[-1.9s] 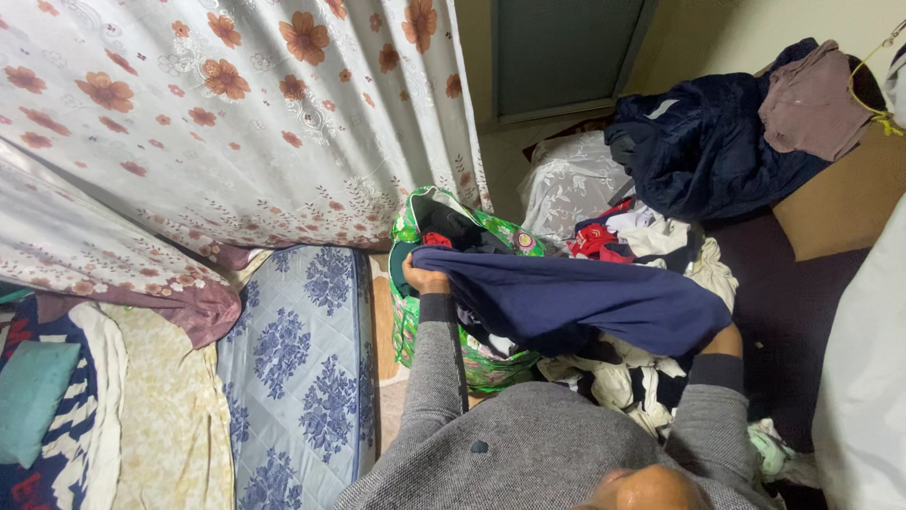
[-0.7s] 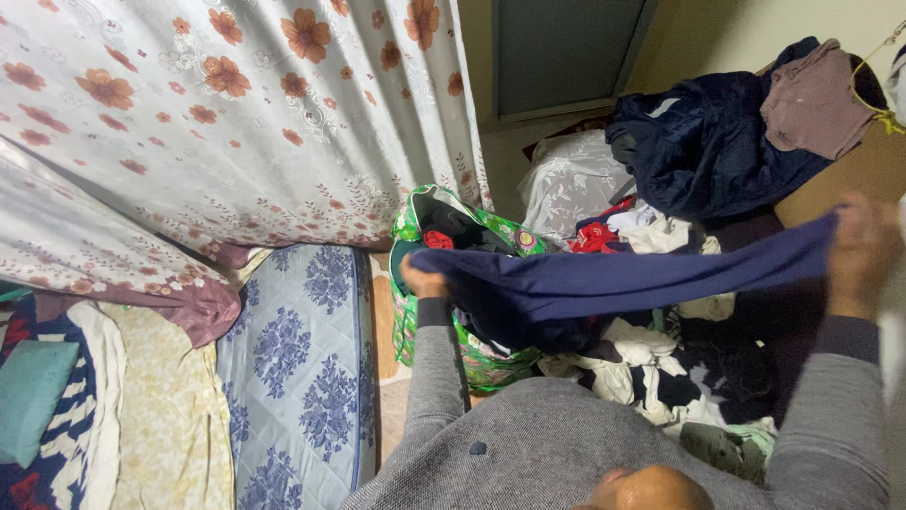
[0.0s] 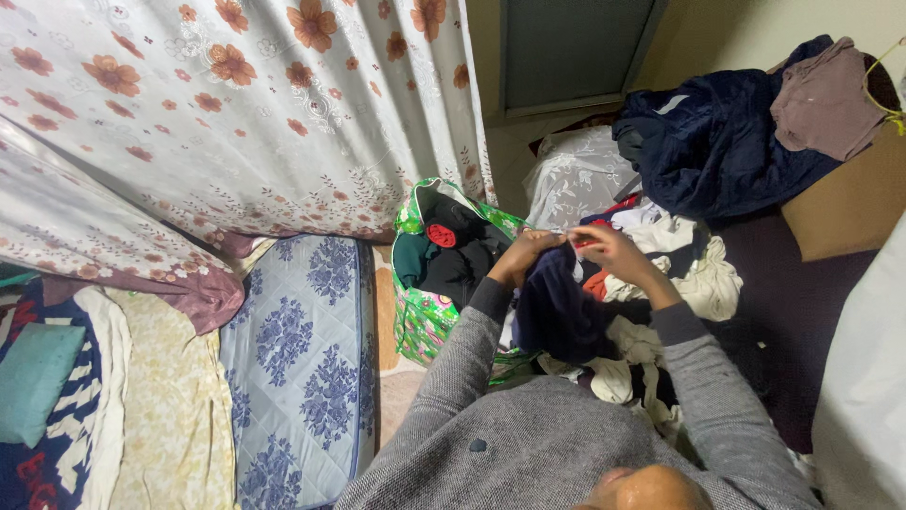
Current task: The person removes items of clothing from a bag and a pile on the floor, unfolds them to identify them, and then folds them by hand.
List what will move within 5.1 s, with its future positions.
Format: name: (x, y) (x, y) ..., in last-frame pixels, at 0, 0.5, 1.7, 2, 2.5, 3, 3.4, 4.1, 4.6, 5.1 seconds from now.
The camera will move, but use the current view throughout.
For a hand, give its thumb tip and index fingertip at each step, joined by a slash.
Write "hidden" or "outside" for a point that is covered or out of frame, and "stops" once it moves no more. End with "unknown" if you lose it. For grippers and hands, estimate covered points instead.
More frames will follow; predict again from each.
navy blue sweatpants: (556, 300) (562, 292) (624, 245) (626, 244) (636, 250) (624, 254) (615, 272) (606, 289) (605, 295) (590, 300)
left hand: (558, 236)/(563, 244) (557, 241)/(562, 247) (582, 248)/(582, 231) (543, 226)/(536, 209) (533, 198)/(533, 199) (542, 201)/(530, 188) (530, 201)/(516, 188) (515, 238)/(509, 226) (520, 241)/(517, 242) (524, 246)/(522, 234)
right hand: (579, 251)/(574, 230) (594, 228)/(583, 232) (690, 174)/(679, 180) (724, 186)/(714, 192) (818, 179)/(812, 200) (744, 230)/(770, 205) (719, 247)/(752, 241) (717, 261)/(739, 261) (712, 267)/(730, 266) (698, 302)/(692, 294)

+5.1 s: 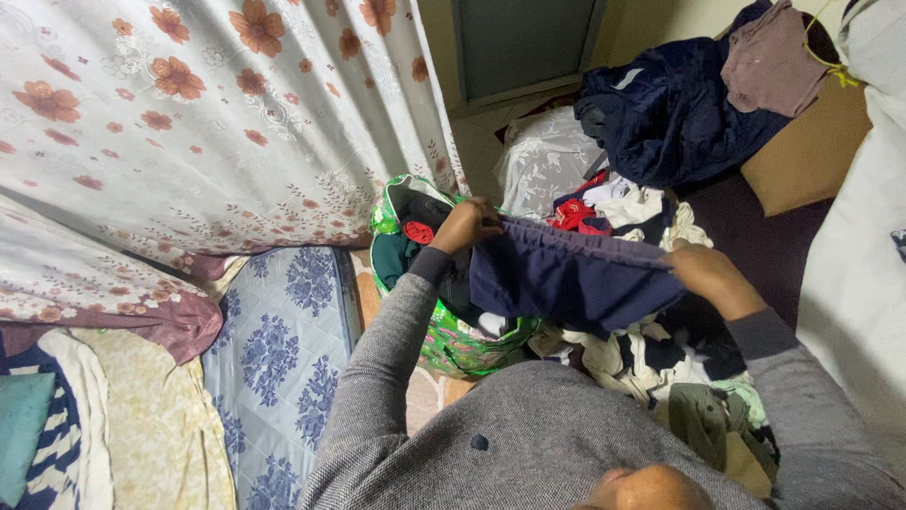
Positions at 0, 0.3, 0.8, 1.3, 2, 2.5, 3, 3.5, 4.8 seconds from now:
navy blue sweatpants: (569, 279) (564, 273) (564, 275) (579, 256) (566, 235) (559, 269) (553, 270) (556, 260) (549, 267)
left hand: (499, 233)/(495, 222) (488, 237)/(485, 225) (481, 239)/(470, 229) (494, 207)/(488, 203) (543, 221)/(568, 210) (524, 212)/(529, 214) (509, 213)/(510, 210) (521, 206)/(521, 198) (509, 214)/(519, 206)
right hand: (671, 268)/(665, 261) (671, 247)/(657, 232) (668, 243)/(664, 234) (671, 201)/(671, 189) (556, 219)/(579, 202) (573, 245)/(576, 226) (569, 265)/(566, 244) (588, 239)/(589, 224) (584, 245)/(588, 225)

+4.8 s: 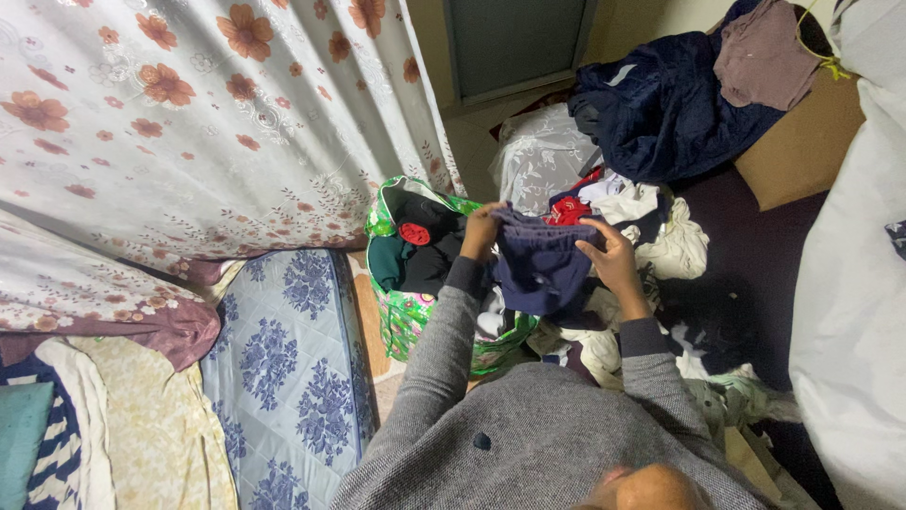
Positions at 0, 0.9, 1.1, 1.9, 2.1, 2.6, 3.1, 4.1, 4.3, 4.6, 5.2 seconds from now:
navy blue sweatpants: (542, 266) (609, 179) (642, 121) (638, 184) (622, 198) (608, 205) (595, 198) (564, 216) (549, 215) (558, 218) (570, 255)
left hand: (501, 213)/(510, 206) (550, 96)/(559, 84) (566, 35)/(573, 14) (602, 107)/(599, 91) (604, 116)/(601, 107) (605, 191)/(559, 145) (594, 244)/(553, 205) (565, 243)/(559, 212) (569, 223)/(549, 188) (588, 235)/(570, 188) (545, 203)/(529, 187)
right hand: (575, 245)/(580, 223) (661, 128)/(673, 124) (727, 62)/(747, 50) (709, 162)/(721, 149) (671, 198)/(663, 183) (655, 192)/(631, 182) (609, 197)/(588, 189) (575, 205)/(573, 199) (565, 228)/(566, 220) (572, 231)/(578, 222) (624, 237)/(613, 221)

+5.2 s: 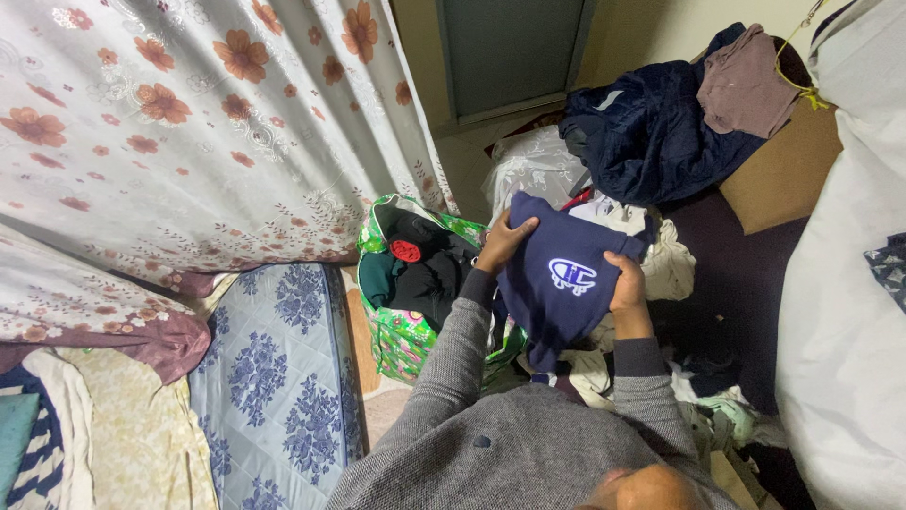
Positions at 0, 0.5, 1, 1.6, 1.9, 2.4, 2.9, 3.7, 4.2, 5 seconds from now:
navy blue sweatpants: (561, 272) (566, 279) (552, 273) (571, 250) (562, 240) (518, 244) (519, 243) (533, 244) (543, 260) (575, 247)
left hand: (536, 221)/(521, 205) (522, 210)/(528, 219) (503, 196)/(509, 202) (549, 261)/(527, 235) (531, 254)/(517, 239) (495, 247)/(526, 235) (471, 239)/(509, 217) (545, 230)/(520, 204) (574, 239)/(537, 211) (541, 279)/(549, 252)
right hand: (613, 255)/(603, 239) (622, 258)/(610, 240) (598, 254)/(596, 244) (623, 231)/(615, 221) (611, 236)/(595, 226) (544, 259)/(535, 252) (521, 245)/(546, 207) (569, 231)/(555, 223) (582, 235)/(571, 227) (607, 234)/(592, 235)

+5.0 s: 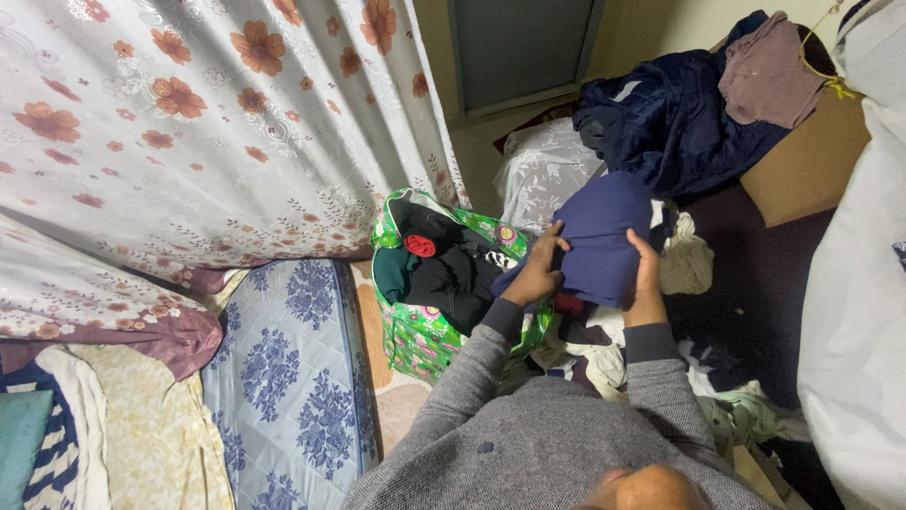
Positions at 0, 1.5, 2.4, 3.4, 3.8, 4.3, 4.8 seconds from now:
navy blue sweatpants: (595, 244) (612, 255) (622, 246) (601, 254) (593, 269) (583, 283) (586, 275)
left hand: (559, 275)/(569, 248) (562, 213)/(561, 217) (579, 247)/(584, 226) (611, 252)/(589, 218) (607, 216)/(586, 187) (591, 214)/(584, 209) (609, 224)/(595, 195)
right hand: (628, 231)/(612, 231) (676, 256)/(657, 255) (663, 249)/(646, 246) (617, 246)/(617, 208) (593, 256)/(594, 230) (578, 270)/(584, 252) (572, 258)/(587, 229)

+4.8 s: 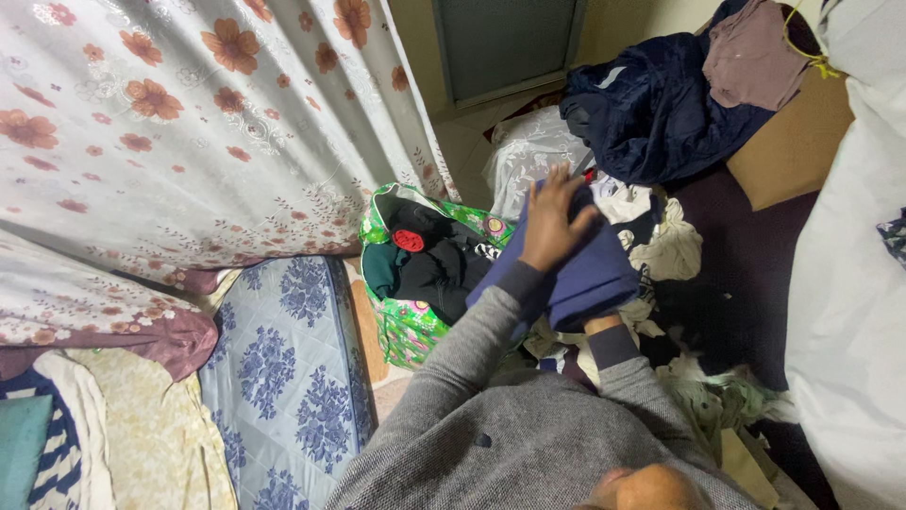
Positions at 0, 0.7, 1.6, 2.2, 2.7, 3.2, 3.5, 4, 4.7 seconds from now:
navy blue sweatpants: (569, 262) (573, 239) (558, 277) (551, 272) (552, 271) (540, 241) (552, 241) (566, 236) (554, 238)
left hand: (589, 209)/(575, 181) (564, 231)/(529, 198) (534, 226)/(557, 216) (540, 231)/(558, 217) (547, 228)/(559, 213) (523, 210)/(535, 200) (551, 218)/(529, 190) (550, 221)/(532, 190) (495, 218)/(532, 225)
right hand: (555, 245)/(570, 215) (583, 227)/(578, 216) (555, 202)/(569, 196) (568, 193)/(578, 199) (589, 188)/(594, 197) (551, 222)/(575, 200) (560, 230)/(558, 222) (594, 235)/(583, 233) (588, 233)/(576, 237)

